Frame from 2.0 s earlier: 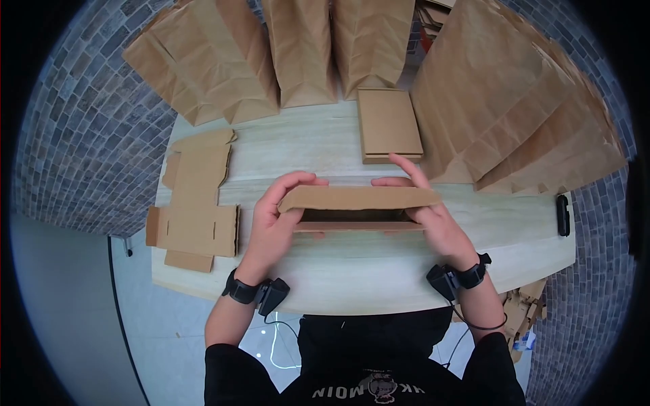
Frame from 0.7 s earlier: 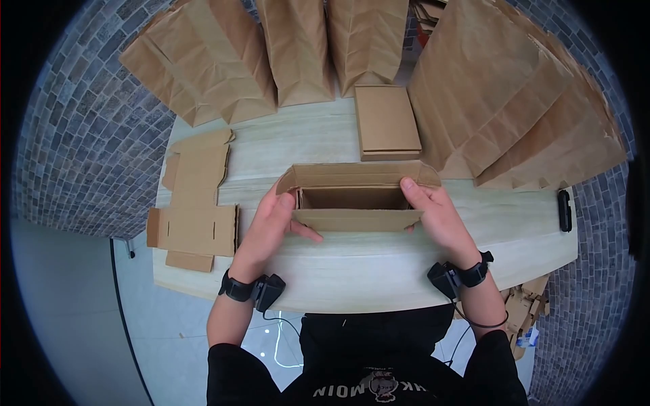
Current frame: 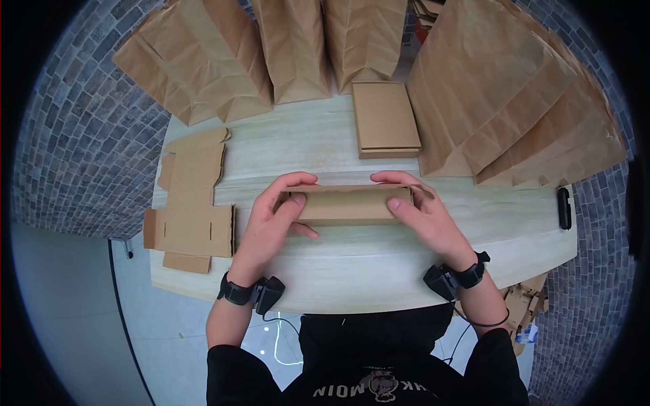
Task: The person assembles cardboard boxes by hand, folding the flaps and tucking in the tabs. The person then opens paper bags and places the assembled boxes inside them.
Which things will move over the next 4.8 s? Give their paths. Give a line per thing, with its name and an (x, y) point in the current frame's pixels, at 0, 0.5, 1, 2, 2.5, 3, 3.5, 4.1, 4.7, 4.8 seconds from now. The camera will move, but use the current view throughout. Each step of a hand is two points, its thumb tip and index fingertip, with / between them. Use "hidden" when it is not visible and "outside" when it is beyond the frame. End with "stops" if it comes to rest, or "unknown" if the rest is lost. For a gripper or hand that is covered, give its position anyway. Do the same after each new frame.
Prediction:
small brown cardboard box: (350, 206) (352, 199) (352, 199) (353, 202) (354, 200) (350, 204) (352, 204) (339, 192) (334, 190) (335, 187)
left hand: (301, 193)/(311, 174) (317, 205)/(300, 155) (307, 205)/(295, 152) (307, 203)/(314, 168) (307, 201)/(313, 165) (304, 205)/(307, 176) (311, 217)/(299, 205) (285, 212)/(274, 158) (307, 208)/(283, 147) (308, 203)/(285, 146)
right hand: (390, 198)/(376, 180) (399, 192)/(400, 148) (406, 193)/(407, 137) (414, 186)/(384, 167) (419, 194)/(401, 172) (417, 207)/(405, 198) (412, 227)/(400, 221) (413, 208)/(378, 176) (370, 248)/(360, 183) (371, 243)/(359, 183)

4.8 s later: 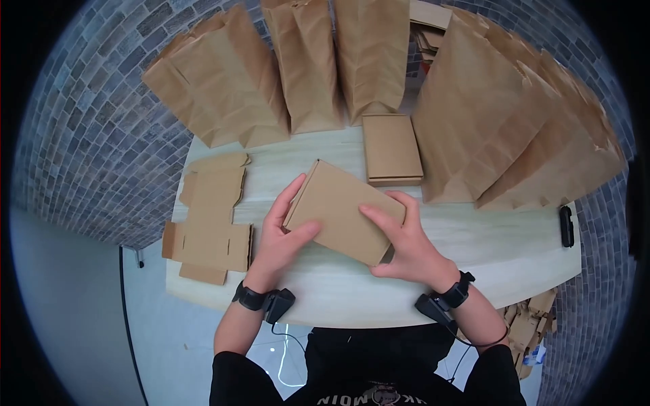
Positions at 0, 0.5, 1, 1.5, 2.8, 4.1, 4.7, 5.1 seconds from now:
small brown cardboard box: (343, 212) (347, 196) (380, 139) (352, 162) (327, 182) (327, 182) (327, 182) hidden
small brown cardboard box: (392, 149) (392, 149) (392, 149) (353, 207) (342, 191) stops
brown paper bag: hidden (448, 11) (448, 11) (448, 11) (477, 27) (461, 353) (482, 257) (448, 250)
left hand: (319, 225)/(301, 175) (336, 206)/(315, 176) (372, 134)/(358, 125) (347, 170)/(340, 163) (421, 14)/(417, 14) unknown
right hand: (375, 262)/(364, 209) (365, 258)/(388, 195) (396, 210)/(431, 164) (386, 225)/(393, 189) (383, 217)/(379, 210) unknown

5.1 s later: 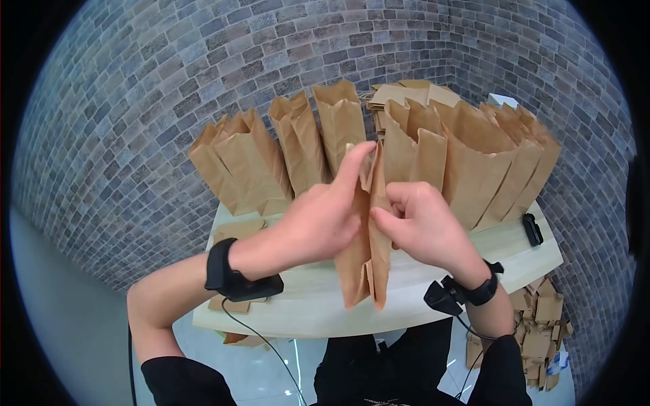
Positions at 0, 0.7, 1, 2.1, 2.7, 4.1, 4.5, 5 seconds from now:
small brown cardboard box: hidden hidden hidden (320, 217) (338, 239) (417, 269) (393, 256) (354, 287)
small brown cardboard box: (334, 244) (334, 244) (334, 244) (334, 244) hidden (317, 225) (248, 164) (379, 228)
brown paper bag: (366, 233) (344, 227) (378, 241) (416, 270) (401, 264) (414, 270) (407, 268) (394, 258)
left hand: (348, 213)/(358, 142) (233, 222)/(258, 169) (270, 179)/(275, 170) (318, 244)/(303, 217) (304, 231)/(297, 207) (317, 244)/(306, 224) (180, 211)/(221, 175) (341, 223)/(327, 208)
right hand: (385, 210)/(404, 220) (473, 225)/(484, 232) (468, 232)/(476, 253) (455, 233)/(466, 256) (455, 227)/(459, 244) (468, 215)/(467, 227) (461, 198)/(451, 203) (442, 203)/(440, 219)

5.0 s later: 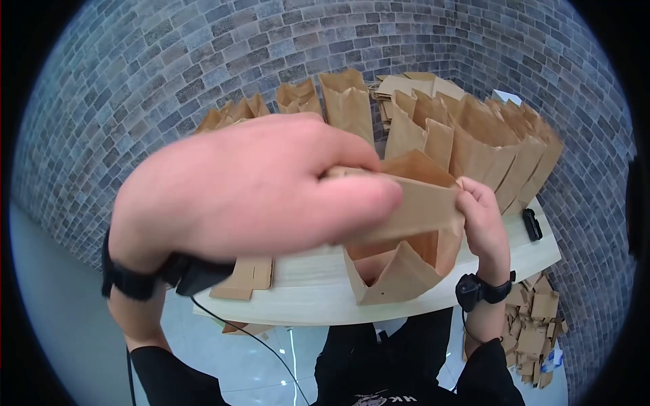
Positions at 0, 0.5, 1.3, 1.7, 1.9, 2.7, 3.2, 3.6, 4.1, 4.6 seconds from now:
small brown cardboard box: (372, 268) (372, 268) (366, 264) hidden hidden hidden hidden (360, 196) (360, 196) hidden
small brown cardboard box: (401, 208) (394, 237) (368, 235) hidden hidden hidden (364, 160) stops
brown paper bag: (403, 244) (390, 242) (374, 229) (360, 189) (380, 174) (367, 165) stops
brown paper bag: (416, 86) (416, 86) (416, 86) (416, 86) (416, 86) (416, 86) (416, 86) (426, 89) (429, 88) (434, 84)
left hand: (373, 198)/(349, 187) (397, 187)/(339, 177) (365, 304)/(353, 272) (354, 250)/(345, 218) (370, 231)/(354, 201) (336, 202)/(333, 194) (372, 62)/(373, 62) (382, 90)/(392, 81) (390, 95)/(397, 86) (397, 82)/(399, 83)
right hand: (452, 190)/(450, 205) (449, 201)/(450, 218) (379, 303)/(387, 264) (376, 252)/(387, 217) (394, 242)/(408, 217) (360, 278)/(356, 281) (353, 269)/(351, 278) stops

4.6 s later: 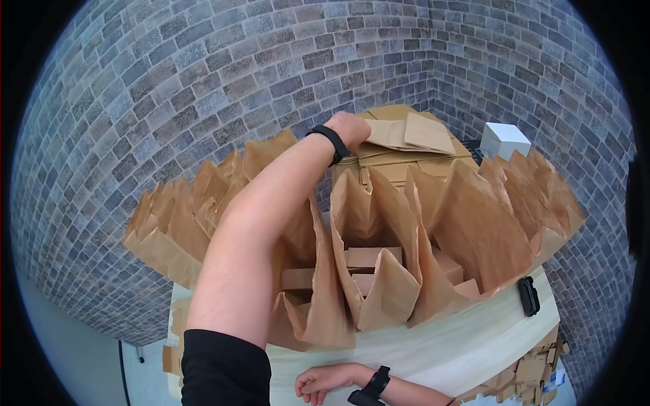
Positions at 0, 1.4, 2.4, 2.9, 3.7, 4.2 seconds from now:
brown paper bag: (404, 134) outside (181, 388) (201, 400) (188, 393) (212, 391)
left hand: (351, 140)/(356, 138) outside (118, 380)/(97, 340) (127, 386)/(121, 362) (105, 381)/(100, 359) (132, 372)/(134, 375)
right hand: (301, 392)/(299, 396) outside outside outside outside outside

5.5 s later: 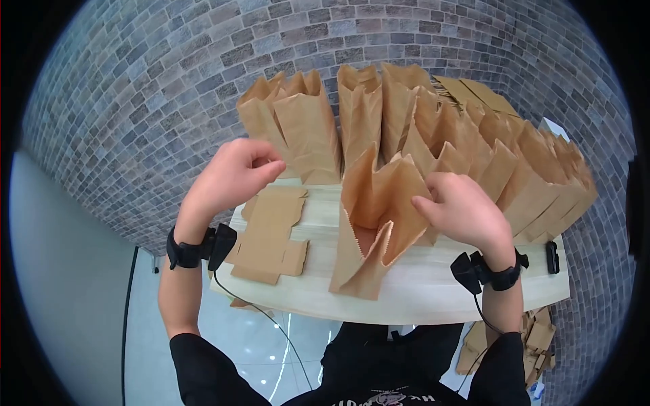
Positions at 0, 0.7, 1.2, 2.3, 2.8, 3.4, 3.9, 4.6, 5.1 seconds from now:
brown paper bag: (374, 225) (407, 213) stops
die-cut cardboard box blank: (268, 235) (267, 236) (264, 237) (270, 284) (326, 263) (337, 270) (344, 295) (342, 286) (341, 296)
left hand: (276, 166)/(272, 171) (226, 242)/(222, 241) (218, 249)/(214, 250) (249, 308)/(238, 285) (299, 289)/(291, 263) (314, 281)/(308, 263) (301, 290)/(300, 286) (304, 280)/(308, 272) (312, 284)/(312, 273)
right hand: (425, 201)/(440, 203) (463, 245)/(464, 233) (383, 336)/(379, 332) (328, 305)/(324, 301) (360, 280)/(359, 256) (373, 289)/(363, 256) (379, 284)/(371, 258) (382, 287)/(372, 254) (385, 287)/(373, 260)

